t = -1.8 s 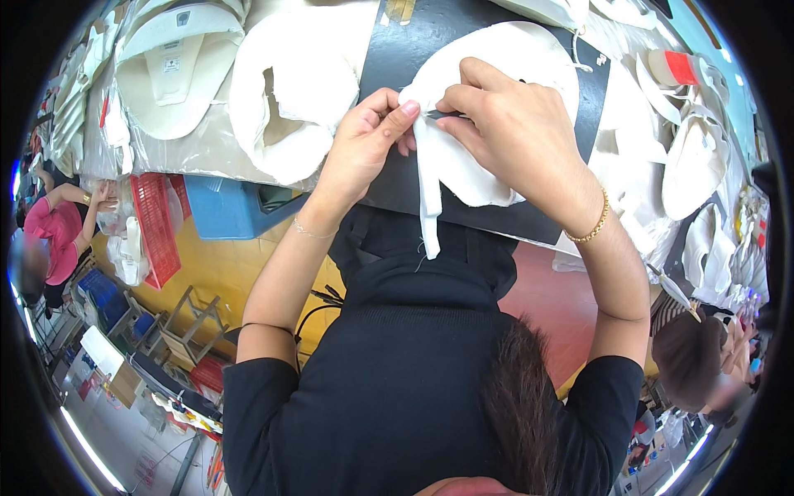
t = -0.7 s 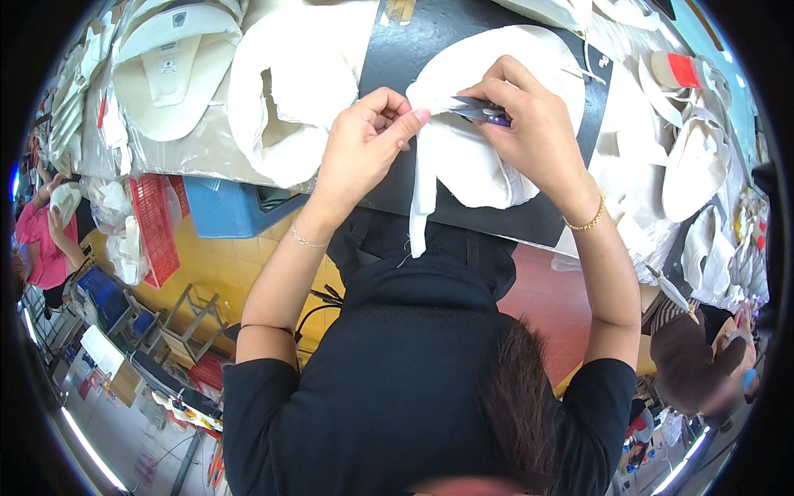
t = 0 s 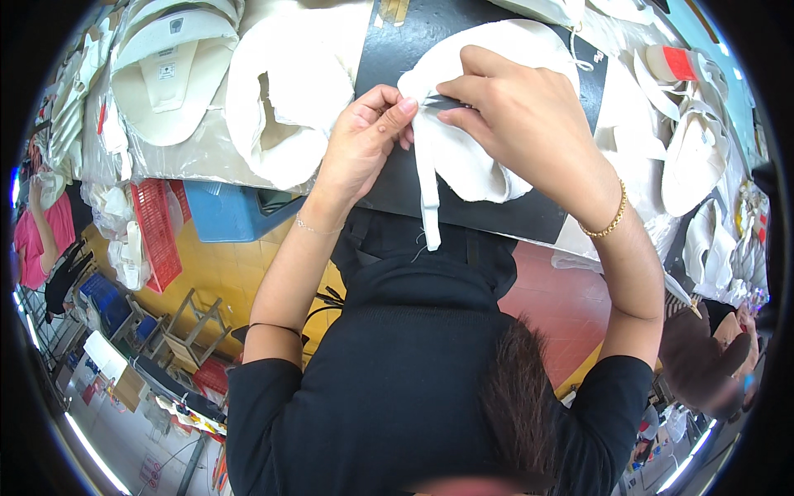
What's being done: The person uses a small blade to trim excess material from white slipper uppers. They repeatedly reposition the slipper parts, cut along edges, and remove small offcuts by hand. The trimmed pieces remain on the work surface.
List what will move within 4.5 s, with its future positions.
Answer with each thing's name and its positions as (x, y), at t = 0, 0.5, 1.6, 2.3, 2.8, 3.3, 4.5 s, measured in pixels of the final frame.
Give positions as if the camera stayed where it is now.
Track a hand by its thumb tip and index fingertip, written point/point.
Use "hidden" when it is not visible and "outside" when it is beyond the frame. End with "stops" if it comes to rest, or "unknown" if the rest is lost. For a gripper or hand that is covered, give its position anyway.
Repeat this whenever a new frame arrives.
white shoe upper: (478, 87) (474, 123) (483, 81) (489, 79) (496, 62) (503, 67) (503, 94)
purple-handled thread snips: (447, 103) (440, 109) (489, 102) (477, 123) (470, 133) (463, 132) (486, 152)
white foam padding strip: (427, 180) (430, 180) (422, 180) (443, 190) (451, 199) stops
left hand: (409, 100)/(412, 108) (415, 103)/(419, 111) (426, 112)/(413, 119) (422, 111)/(429, 124) (440, 117)/(439, 136) (434, 121)/(434, 139) (442, 127)/(436, 144)
right hand: (456, 115)/(462, 94) (451, 112)/(465, 98) (482, 107)/(463, 84) (495, 133)/(491, 104) (491, 139)/(514, 134) (486, 133)/(493, 124) (493, 166)/(495, 139)

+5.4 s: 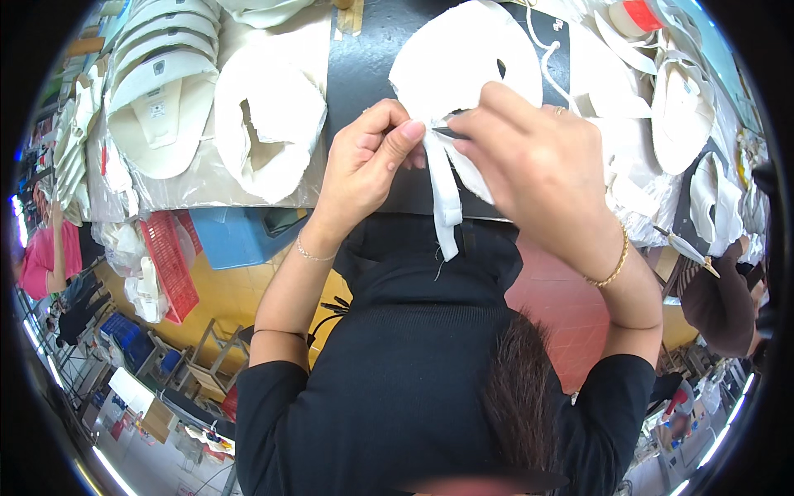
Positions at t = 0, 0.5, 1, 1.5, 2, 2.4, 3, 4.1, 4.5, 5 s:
white shoe upper: (465, 72) (471, 83) (480, 70) (490, 66) (519, 81) (521, 79) (516, 76) stops
purple-handled thread snips: (454, 131) (480, 191) (513, 164) (525, 156) (504, 167) (493, 163) (487, 151) (500, 158) stops
white foam padding strip: (444, 192) (446, 178) (405, 181) (397, 155) (432, 167) (430, 187) (447, 191) (453, 184) stops
left hand: (415, 122)/(414, 142) (424, 119)/(396, 129) (427, 137)/(397, 125) (422, 128)/(410, 119) (453, 111)/(449, 106) (452, 107)/(430, 125) (443, 106)/(430, 121) (452, 110)/(435, 123) stops
right hand: (470, 151)/(471, 121) (478, 183)/(454, 152) (534, 152)/(495, 134) (543, 143)/(509, 116) (481, 181)/(476, 152) (473, 168)/(470, 139) (470, 144)/(467, 149) (476, 144)/(480, 143) (476, 143)/(476, 141) (476, 144)/(476, 136)

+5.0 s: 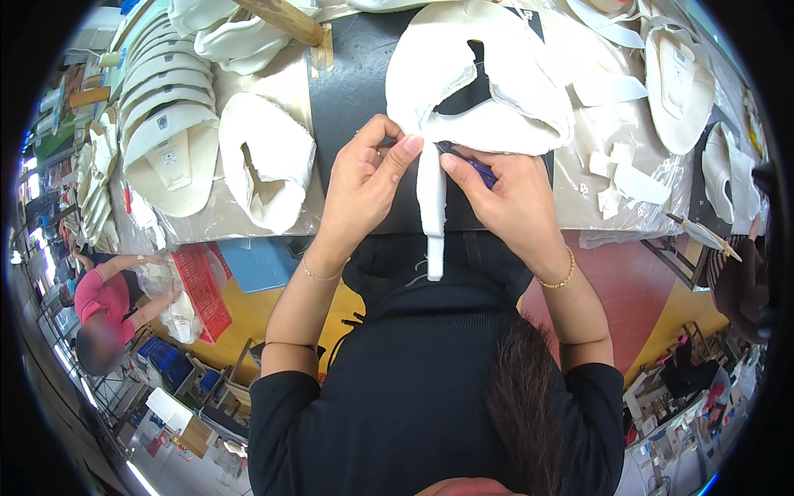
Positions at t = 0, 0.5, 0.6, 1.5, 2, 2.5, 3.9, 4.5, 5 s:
white shoe upper: (481, 79) (480, 77) (473, 75) (540, 178) (487, 164) (469, 172) (480, 128) (478, 121) (480, 119)
purple-handled thread snips: (474, 166) (477, 191) hidden hidden hidden (510, 181) (496, 151) (497, 151) (496, 159)
white foam padding strip: (431, 201) (427, 192) (423, 195) (645, 81) (408, 41) (434, 78) (427, 57) (402, 47) (435, 51)
left hand: (416, 136)/(410, 147) (400, 125)/(397, 139) (388, 115)/(388, 128) (487, 224)/(466, 74) (443, 142)/(411, 108) (458, 211)/(404, 162) (421, 142)/(408, 135) (406, 137)/(397, 126) (406, 146)/(400, 140)
right hand: (448, 161)/(453, 151) (453, 207)/(463, 167) (470, 190)/(483, 139) (614, 83)/(594, 36) (538, 138)/(525, 147) (458, 183)/(454, 152) (446, 157)/(450, 137) (444, 159)/(446, 138) (445, 166)/(445, 145)

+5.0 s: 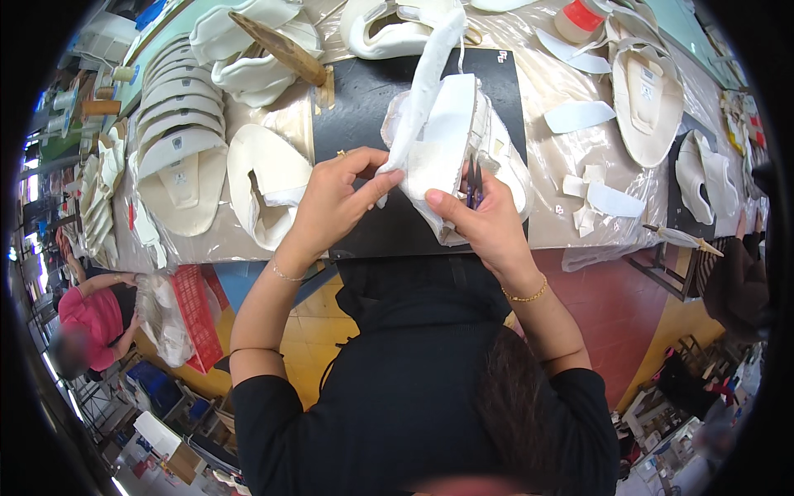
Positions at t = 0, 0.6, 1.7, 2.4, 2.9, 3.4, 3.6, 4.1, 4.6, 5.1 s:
white shoe upper: (459, 151) (453, 164) (462, 150) (461, 151) (488, 118) (421, 224) (408, 262) (419, 251) (390, 216) (394, 214)
purple-handled thread snips: (474, 185) (477, 177) (449, 181) (446, 190) (552, 162) (507, 212) (455, 239) (528, 215) (452, 223) (442, 221)
white foam padding strip: (422, 93) (418, 110) (463, 34) outside (530, 1) stops
left hand: (397, 176)/(392, 171) (394, 163)/(401, 172) (416, 31)/(416, 41) outside (459, 192)/(441, 136) (432, 268)/(412, 226) (409, 302)/(408, 253) (445, 288)/(409, 256) (445, 250)/(403, 217) (440, 256)/(391, 225)
right hand: (429, 192)/(430, 175) (435, 192)/(437, 181) (414, 194)/(423, 178) (419, 196)/(426, 184) (524, 164)/(495, 152) (466, 233)/(475, 174) (456, 264)/(440, 214) (476, 229)/(484, 180) (462, 230)/(425, 190) (443, 235)/(417, 194)

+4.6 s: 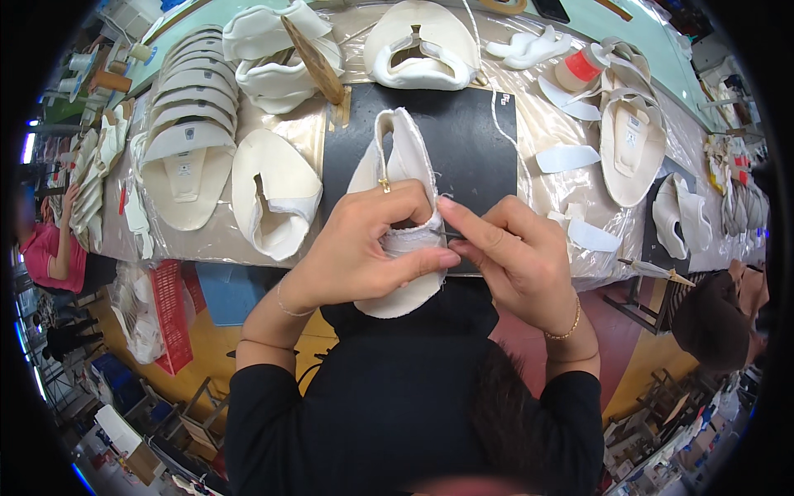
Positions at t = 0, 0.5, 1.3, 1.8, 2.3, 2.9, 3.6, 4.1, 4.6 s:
white shoe upper: (403, 229) (408, 228) (416, 228) (414, 226) (405, 229) (396, 176) (345, 176) (403, 194) (420, 216)
purple-handled thread snips: (457, 241) (449, 238) (442, 236) (446, 226) (433, 215) (485, 244) (429, 247) (480, 184) (481, 188)
left hand: (449, 264)/(415, 232) (445, 268)/(403, 238) (433, 267)/(394, 239) (435, 251)/(403, 227) (431, 245)/(404, 227) (388, 244)/(360, 208) (421, 231)/(408, 211) (437, 233)/(415, 208) (433, 242)/(406, 227)
right hand: (462, 249)/(439, 209) (447, 251)/(432, 212) (449, 252)/(427, 214) (449, 241)/(434, 199) (438, 226)/(423, 197) (470, 250)/(468, 234) (451, 232)/(451, 215) (456, 183)/(463, 172) (445, 193)/(444, 192)

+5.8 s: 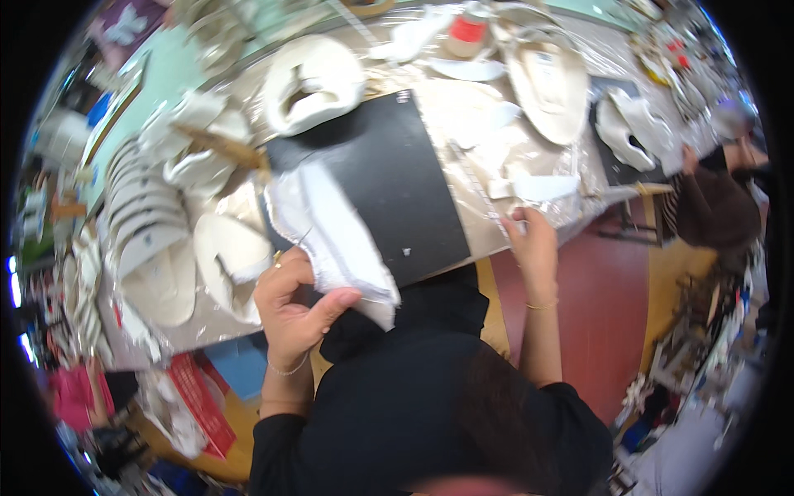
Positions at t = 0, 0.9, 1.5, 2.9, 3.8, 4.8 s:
white shoe upper: (335, 242) (340, 279) (340, 279) (347, 280) (358, 284) (356, 266)
left hand: (360, 290)/(326, 290) (330, 294)/(324, 285) (357, 306)/(363, 277) (373, 312)/(373, 293) (393, 303)/(386, 287) (403, 293)/(390, 282)
right hand: (507, 219)/(518, 212) (370, 265)/(333, 250) (387, 244)/(356, 232) (383, 320)/(354, 272) (369, 253)/(376, 256) (373, 278)/(373, 266)

